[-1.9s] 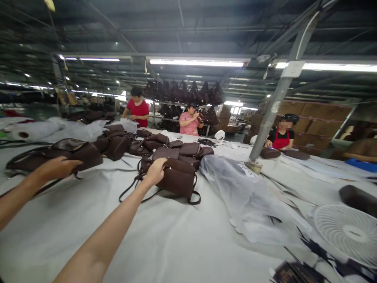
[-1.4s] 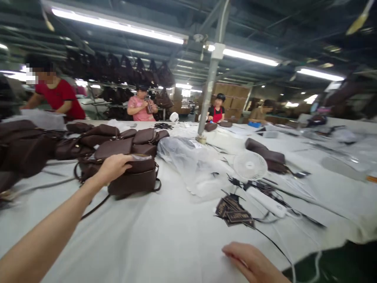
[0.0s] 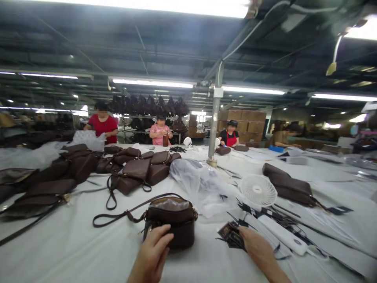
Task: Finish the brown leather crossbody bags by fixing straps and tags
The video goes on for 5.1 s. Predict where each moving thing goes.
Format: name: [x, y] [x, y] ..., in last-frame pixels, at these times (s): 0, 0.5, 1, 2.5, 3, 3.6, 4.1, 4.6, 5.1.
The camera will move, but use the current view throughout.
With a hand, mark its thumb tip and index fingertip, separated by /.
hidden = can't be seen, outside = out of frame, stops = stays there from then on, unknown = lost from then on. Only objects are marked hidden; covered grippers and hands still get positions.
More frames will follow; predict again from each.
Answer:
brown leather crossbody bag: [171, 223] [168, 230] [168, 230] [170, 225] [167, 231] [167, 230] [167, 231] [165, 231] [170, 229]
black hang tag: [228, 231] [204, 218] [233, 244] outside [152, 221] [155, 223] [156, 223] [152, 225] [155, 229]
left hand: [163, 248]/[173, 237] [211, 257]/[207, 229] outside [145, 246]/[149, 246] [149, 224]/[149, 210] [146, 215]/[147, 214] [147, 215]/[145, 218] [146, 220]/[145, 219] [150, 214]/[152, 208]
right hand: [244, 234]/[236, 233] [209, 217]/[204, 218] [237, 246]/[234, 244] [164, 255]/[163, 263] [151, 209]/[153, 214] [146, 205]/[151, 208] [150, 205]/[150, 208] [153, 213]/[154, 219] [149, 203]/[152, 208]

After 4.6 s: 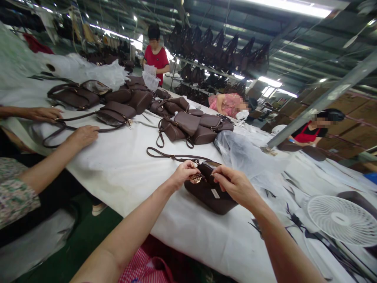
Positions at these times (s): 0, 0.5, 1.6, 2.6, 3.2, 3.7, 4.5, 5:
brown leather crossbody bag: [213, 190] [218, 191] [216, 190] [217, 189] [218, 190] [223, 186] [223, 183] [221, 176]
black hang tag: [211, 182] [207, 184] [201, 179] [191, 177] [191, 178] hidden hidden hidden
left hand: [199, 172]/[196, 170] [201, 168]/[203, 164] [191, 162]/[190, 165] [196, 159]/[192, 160] [194, 160]/[191, 162] [185, 159]/[182, 159] [185, 155]/[185, 154] [187, 157]/[189, 153]
right hand: [215, 173]/[212, 177] [207, 160]/[207, 165] [205, 157]/[202, 159] [197, 160]/[195, 162] [198, 158]/[197, 160] [189, 177]/[187, 177] [191, 179]/[188, 178] [191, 173]/[194, 173]

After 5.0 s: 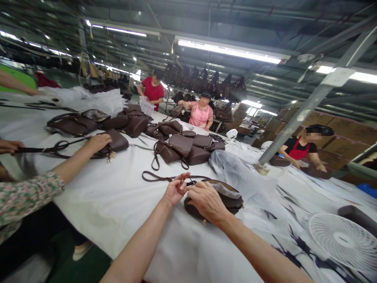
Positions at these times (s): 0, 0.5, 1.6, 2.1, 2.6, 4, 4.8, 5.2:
brown leather crossbody bag: [217, 200] [216, 204] [215, 208] [215, 207] [208, 217] [207, 216] [200, 212] [198, 210]
black hang tag: hidden hidden [176, 213] [178, 215] [178, 220] [175, 229] [171, 225] [169, 223]
left hand: [183, 181]/[185, 177] [179, 179]/[182, 178] [191, 184]/[194, 190] [198, 173]/[200, 171] [196, 171]/[197, 174] [222, 152]/[214, 159] [219, 153]/[211, 163] [195, 146]/[187, 152]
right hand: [188, 199]/[190, 199] [188, 180]/[188, 182] [214, 195]/[211, 189] [227, 204]/[226, 195] [215, 218]/[213, 204] [251, 168]/[248, 173] [214, 167]/[213, 170] [232, 168]/[225, 162]

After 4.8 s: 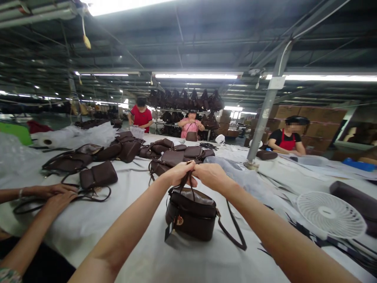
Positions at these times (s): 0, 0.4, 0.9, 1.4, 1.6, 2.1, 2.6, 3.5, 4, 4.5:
brown leather crossbody bag: [192, 215] [191, 214] [191, 213] [192, 214] [191, 214] [194, 210] [202, 221] [206, 217] [204, 217] [203, 218]
black hang tag: [168, 232] [168, 232] [168, 230] [169, 230] [169, 231] [173, 227] [180, 247] [191, 239] [188, 244] [185, 247]
left hand: [197, 160]/[194, 170] [179, 158]/[173, 165] [157, 151]/[158, 160] [198, 182]/[196, 169] [195, 183]/[197, 175] [198, 187]/[200, 184] [212, 183]/[201, 184] [201, 182]/[192, 188] stops
right hand: [197, 173]/[197, 175] [212, 170]/[207, 166] [208, 183]/[206, 187] [198, 172]/[203, 177] [203, 175]/[205, 173] [208, 174]/[204, 174] [224, 178]/[219, 170] [240, 217]/[246, 215] [253, 262]/[248, 248] [236, 227]/[236, 225]

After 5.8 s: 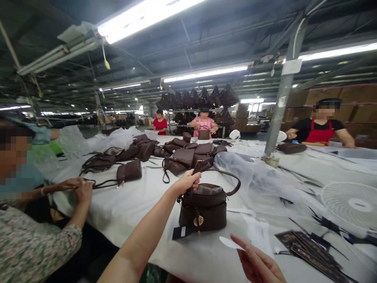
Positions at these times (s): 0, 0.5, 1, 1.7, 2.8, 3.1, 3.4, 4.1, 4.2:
brown leather crossbody bag: [203, 208] [213, 196] [208, 179] [193, 182] [201, 177] [201, 178] [205, 175] [206, 172] [207, 172]
black hang tag: [181, 232] [198, 206] [191, 187] [183, 189] hidden hidden hidden hidden hidden
white paper strip: [232, 244] [227, 226] [223, 210] [208, 179] [206, 167] [203, 165] [204, 166] stops
left hand: [205, 174]/[198, 176] [206, 174]/[200, 181] [202, 165]/[196, 172] [201, 175]/[205, 165] [199, 163]/[202, 167] [200, 165]/[202, 171] [203, 164]/[208, 168] [204, 166]/[208, 164] [203, 168]/[208, 166]

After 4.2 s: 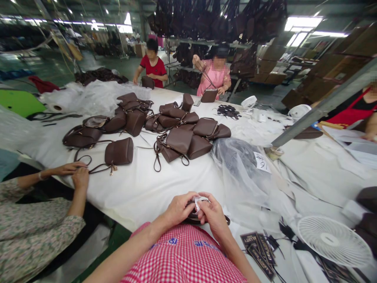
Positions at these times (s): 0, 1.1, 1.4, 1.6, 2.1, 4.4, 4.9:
brown leather crossbody bag: [196, 215] [203, 215] [200, 218] [196, 217] [200, 212] [189, 207] [188, 208]
white paper strip: [198, 204] [199, 209] [197, 210] [194, 209] [198, 193] hidden hidden
left hand: [193, 205]/[200, 198] [194, 209]/[196, 211] [192, 209]/[195, 208] [192, 207]/[194, 206] [190, 206]/[197, 207] [192, 223]/[190, 227] [190, 225]/[190, 230]
right hand: [198, 200]/[199, 196] [205, 185]/[201, 188] [197, 200]/[193, 206] [197, 197]/[195, 200] [197, 175]/[195, 177] unknown

